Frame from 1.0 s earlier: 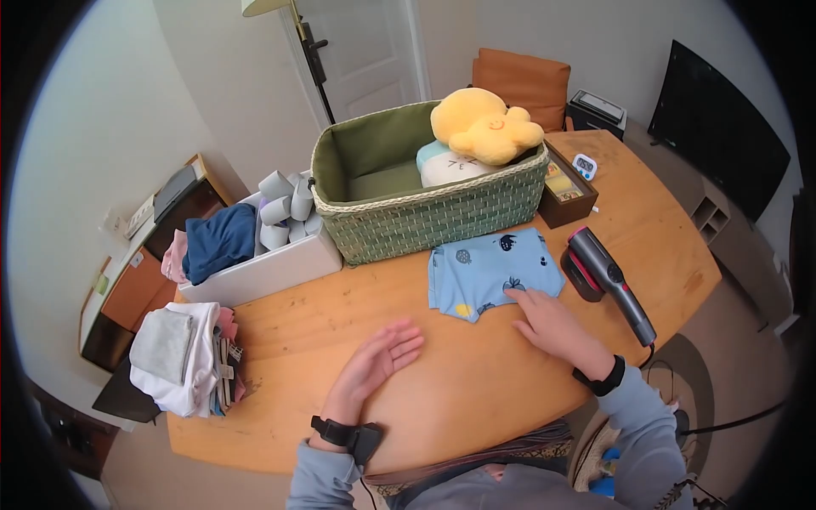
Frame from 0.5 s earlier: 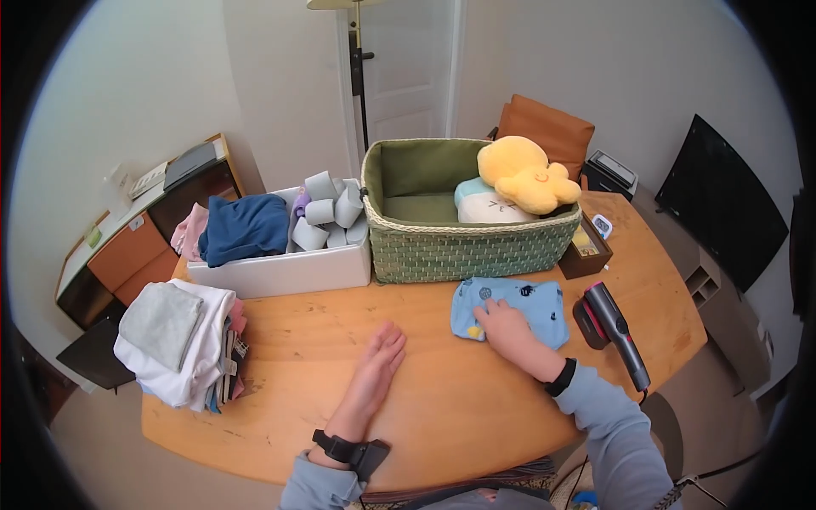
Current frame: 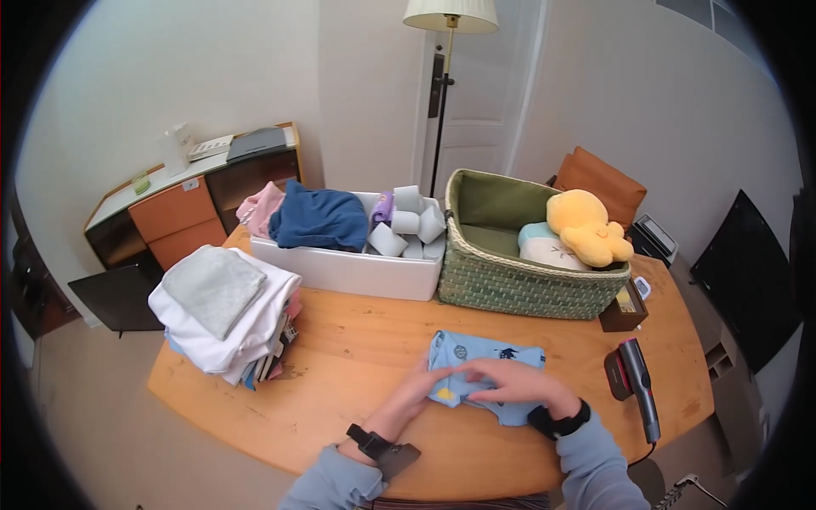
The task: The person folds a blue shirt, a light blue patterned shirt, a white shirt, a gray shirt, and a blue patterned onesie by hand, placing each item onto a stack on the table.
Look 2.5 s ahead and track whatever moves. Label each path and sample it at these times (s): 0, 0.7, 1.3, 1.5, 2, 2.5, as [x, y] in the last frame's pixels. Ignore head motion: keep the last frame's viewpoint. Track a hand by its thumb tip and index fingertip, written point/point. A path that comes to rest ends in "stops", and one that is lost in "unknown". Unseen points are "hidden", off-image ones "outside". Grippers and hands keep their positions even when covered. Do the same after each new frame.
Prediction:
light blue patterned onesie: [487, 375] [436, 367] [467, 391] [442, 387] [222, 260] [217, 281]
left hand: [450, 366]/[450, 348] [385, 348]/[379, 334] [434, 388]/[439, 371] [421, 383]/[423, 356] [194, 240]/[190, 199] [231, 286]/[221, 262]
right hand: [475, 388]/[463, 367] [554, 327]/[541, 322] stops

